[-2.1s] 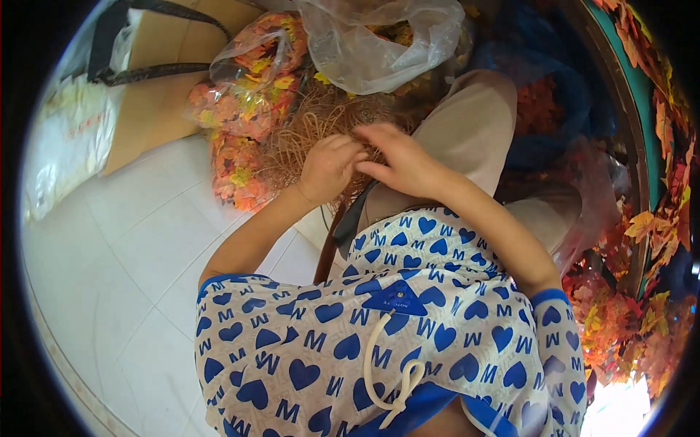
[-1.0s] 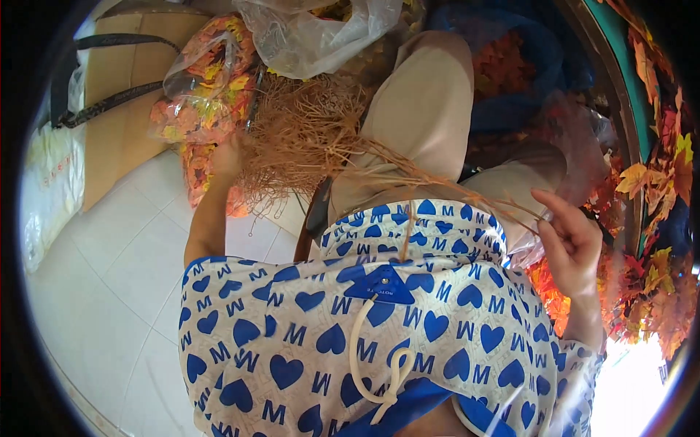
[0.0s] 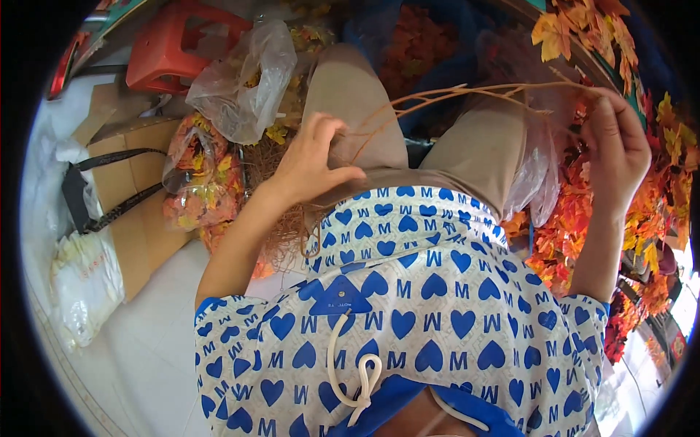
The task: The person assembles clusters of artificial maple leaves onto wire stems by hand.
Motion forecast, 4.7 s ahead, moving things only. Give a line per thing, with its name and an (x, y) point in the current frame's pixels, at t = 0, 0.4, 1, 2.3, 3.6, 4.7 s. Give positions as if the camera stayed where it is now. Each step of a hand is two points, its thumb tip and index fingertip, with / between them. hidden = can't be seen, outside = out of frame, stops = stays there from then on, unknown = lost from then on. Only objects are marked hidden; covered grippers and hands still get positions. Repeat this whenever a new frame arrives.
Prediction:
brown branched wire stem: (470, 91) (472, 164) (431, 113) (424, 146) (425, 66) (424, 52)
left hand: (356, 166)/(339, 130) (280, 174)/(280, 157) (330, 132)/(329, 126) (324, 169)/(352, 154) (349, 71)/(355, 77) (397, 71)/(396, 67)
right hand: (597, 101)/(590, 89) (634, 172)/(633, 164) (383, 144)/(379, 108) (521, 190)/(510, 155) (466, 77)/(462, 40) (425, 96)/(426, 77)

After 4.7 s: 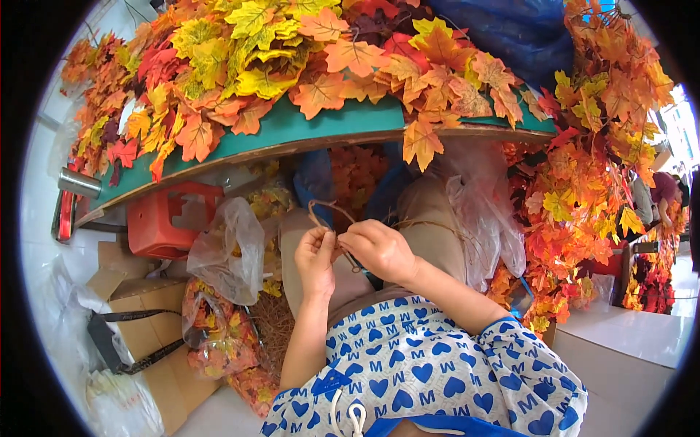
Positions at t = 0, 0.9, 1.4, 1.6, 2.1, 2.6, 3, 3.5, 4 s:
brown branched wire stem: (341, 211) (351, 212) (335, 206) (340, 227) (344, 240) (364, 245) (301, 208) (356, 228) (362, 231)
orange maple leaf cluster: (341, 46) (339, 49) (353, 100) (345, 174) (353, 181) (355, 202) (352, 261) (329, 237) (338, 225)
yellow maple leaf cluster: hidden hidden hidden hidden hidden hidden (247, 17) (261, 13) outside
left hand: (330, 232)/(329, 229) (324, 241)/(326, 231) (319, 228)/(310, 210) (338, 219)/(319, 194) (342, 220)/(319, 195) (349, 226)/(345, 209) (317, 222)/(319, 218) (316, 232)/(308, 225) (324, 209)/(315, 203)
right hand: (353, 246)/(346, 235) (367, 47)/(358, 44) (372, 110)/(373, 97) (351, 193)/(350, 181) (356, 201)/(355, 187) (361, 223)/(357, 201) (379, 231)/(339, 233) outside outside

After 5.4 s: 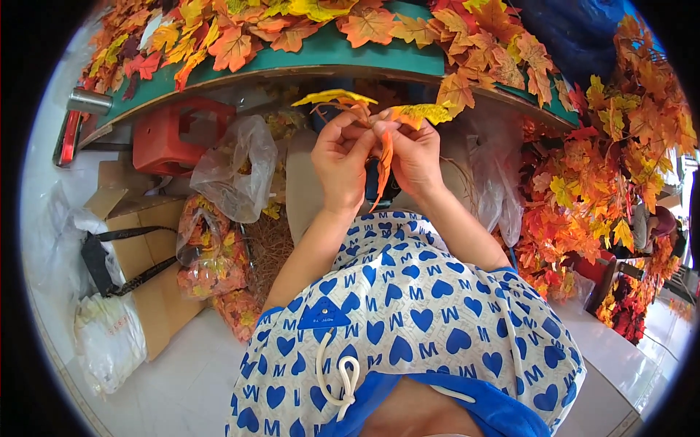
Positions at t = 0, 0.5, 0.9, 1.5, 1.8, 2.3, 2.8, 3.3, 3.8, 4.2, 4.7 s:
brown branched wire stem: (355, 118) (367, 128) (368, 124) (404, 137) (402, 159) (395, 138) (395, 125) (379, 119) (393, 97) (393, 98) (411, 101)
orange maple leaf cluster: (383, 166) (378, 167) (377, 166) (358, 169) (349, 177) (345, 192) (374, 185) (368, 190) (378, 169) (376, 172) (368, 182)
yellow maple leaf cluster: (377, 107) (383, 115) (388, 110) (352, 168) (353, 180) (334, 179) (358, 170) (382, 186) (388, 193) stops
amber maple leaf cluster: (456, 87) (456, 87) (456, 87) (456, 87) (442, 78) (438, 8) (452, 20) (392, 102) (389, 99) (390, 101) (384, 111)
left hand: (372, 132)/(363, 113) (369, 135)/(360, 115) (374, 135)/(366, 114) (349, 155)/(350, 136) (343, 154)/(345, 141) (322, 162)/(329, 153) (338, 149)/(354, 141) (371, 126)/(367, 120) (381, 130)/(376, 120) (382, 132)/(379, 120) (378, 137)/(374, 127)
right hand: (383, 125)/(385, 115) (384, 131)/(387, 123) (386, 133)/(388, 125) (458, 122)/(449, 100) (476, 85)/(466, 68) (456, 24)/(455, 19) (484, 19)/(476, 15) (389, 119)/(389, 117) (398, 118)/(394, 112) (398, 120)/(395, 114) (385, 133)/(383, 133)

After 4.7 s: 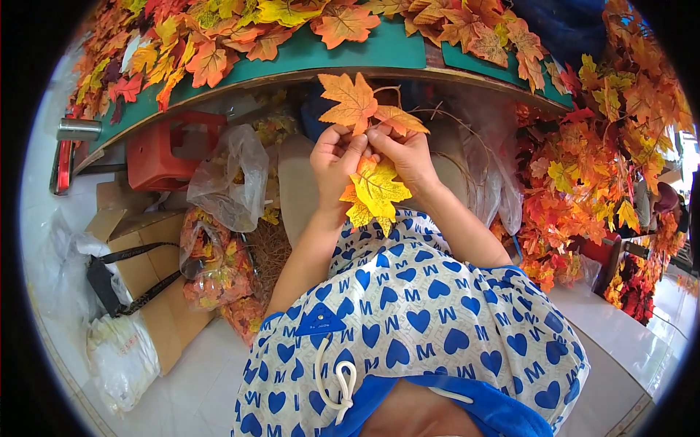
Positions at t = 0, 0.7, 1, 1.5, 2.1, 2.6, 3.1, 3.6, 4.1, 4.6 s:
brown branched wire stem: (397, 96) (385, 99) (379, 98) (366, 104) (355, 85) (362, 96) (315, 96) (298, 101) stops
orange maple leaf cluster: (359, 184) (377, 201) (376, 196) (366, 185) (355, 173) (363, 187) (365, 171) (377, 176) stops
yellow maple leaf cluster: (377, 193) (394, 180) (391, 184) (388, 196) (369, 167) (374, 190) (362, 188) (363, 201) (363, 204) (360, 207)
amber maple leaf cluster: (370, 109) (377, 112) (359, 119) (350, 139) (332, 137) (348, 144) (349, 140) hidden hidden hidden
orange maple leaf cluster: hidden hidden hidden hidden (340, 15) (366, 12) (369, 83) (366, 96) (364, 105) (359, 107)
orange maple leaf cluster: (346, 23) (346, 23) (346, 23) (346, 23) (339, 31) (387, 21) (374, 18) stops
left hand: (365, 136)/(361, 126) (367, 141)/(366, 133) (372, 146)/(369, 139) (341, 134)/(345, 131) (338, 148)/(336, 141) (340, 142)/(340, 133) (348, 126)/(345, 114) (355, 133)/(342, 116) stops
right hand: (372, 131)/(371, 132) (390, 126)/(393, 105) (373, 131)/(375, 112) (365, 160)/(360, 143) (336, 8)/(342, 4) outside (369, 90)/(371, 78) (376, 107)/(372, 101) (375, 115)/(371, 108) (372, 118)/(370, 111)

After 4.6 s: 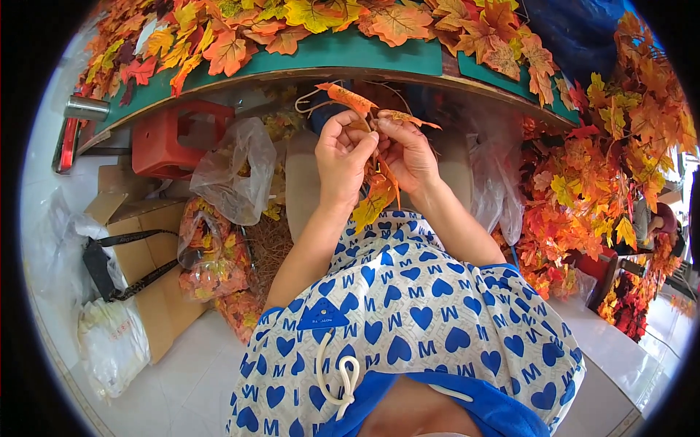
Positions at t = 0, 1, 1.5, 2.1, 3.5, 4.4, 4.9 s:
brown branched wire stem: (315, 98) (306, 104) (304, 107) (334, 114) (293, 125) (250, 125) (282, 183)
orange maple leaf cluster: (385, 180) hidden hidden hidden hidden (299, 193) (295, 163)
yellow maple leaf cluster: (369, 206) hidden hidden hidden (316, 210) (306, 173) (321, 190)
orange maple leaf cluster: (374, 108) (362, 159) (353, 166) (356, 172) (322, 164) (261, 196) (241, 172)
left hand: (375, 134)/(362, 115) (344, 135)/(347, 133) (341, 145)/(338, 140) (349, 154)/(347, 148) (300, 152)/(303, 141) (247, 179)/(262, 168) (245, 173)/(248, 169)
right hand: (386, 120)/(384, 113) (374, 172)/(357, 165) (400, 31)/(387, 19) (546, 28)/(542, 18) outside (228, 6)/(228, 5) unknown

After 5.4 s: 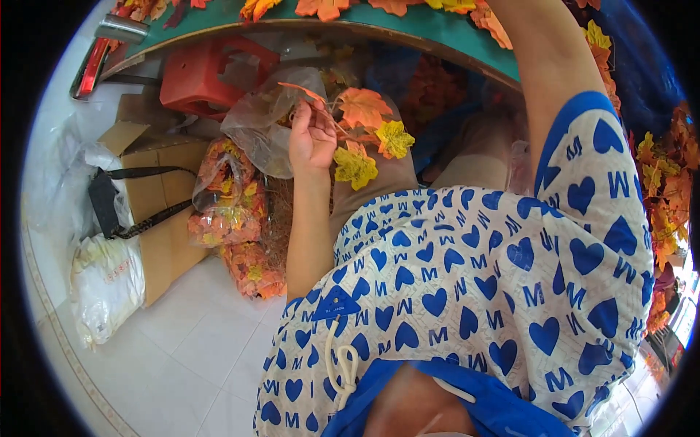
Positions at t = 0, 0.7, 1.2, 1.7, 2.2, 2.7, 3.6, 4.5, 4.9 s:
brown branched wire stem: (337, 127) (365, 84) (411, 88) (417, 91) (427, 91) (420, 90) (453, 113) stops
orange maple leaf cluster: (363, 109) (413, 130) (442, 168) (442, 169) (449, 166) (441, 166) (449, 182) (447, 181) (450, 175)
yellow maple leaf cluster: (374, 153) (387, 188) (398, 223) (407, 209) (415, 205) (413, 205) (411, 214) (410, 214) (417, 206)
amber maple leaf cluster: (357, 146) (325, 135) (367, 160) (370, 157) (378, 155) (377, 152) (388, 151) (387, 153) (389, 147)
orange maple leaf cluster: (304, 93) (320, 153) hidden hidden hidden hidden hidden hidden hidden
red-tipped yellow maple leaf cluster: hidden (401, 59) (444, 80) (446, 82) (453, 82) (451, 87) (458, 93) (461, 93) (474, 105)
left hand: (303, 103)/(306, 101) (398, 100)/(391, 90) (446, 122)/(436, 98) (444, 123)/(434, 99) (451, 123)/(442, 100) (444, 122)/(437, 99) (465, 133)/(459, 110) (464, 131)/(459, 108) (464, 129)/(462, 100)
right hand: outside (414, 76)/(412, 69) (462, 105)/(460, 107) (460, 108)/(457, 109) (468, 108)/(464, 107) (455, 113)/(448, 119) (474, 120)/(463, 123) (474, 120)/(467, 122) (471, 132)/(464, 140)

